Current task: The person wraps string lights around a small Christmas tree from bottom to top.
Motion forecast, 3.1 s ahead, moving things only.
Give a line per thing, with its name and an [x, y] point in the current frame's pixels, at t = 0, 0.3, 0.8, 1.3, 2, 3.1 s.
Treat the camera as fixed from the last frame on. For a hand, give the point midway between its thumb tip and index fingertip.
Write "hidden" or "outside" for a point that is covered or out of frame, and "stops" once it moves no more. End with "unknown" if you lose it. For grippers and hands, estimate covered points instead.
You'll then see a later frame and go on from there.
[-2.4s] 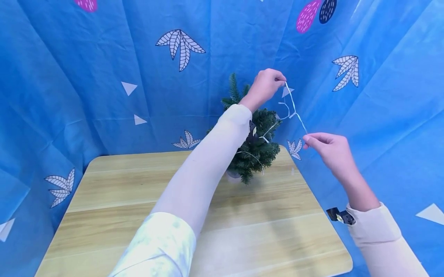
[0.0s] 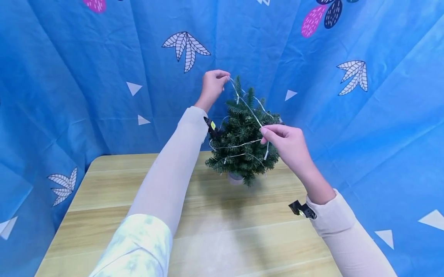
white string lights: [253, 123] [249, 124] [247, 130] [250, 132] [256, 132] [256, 132]
left hand: [227, 75] [223, 87] [223, 106] [237, 116] [256, 126] [262, 123]
right hand: [257, 130] [259, 134] [279, 135] [287, 130] [297, 116] [270, 104]

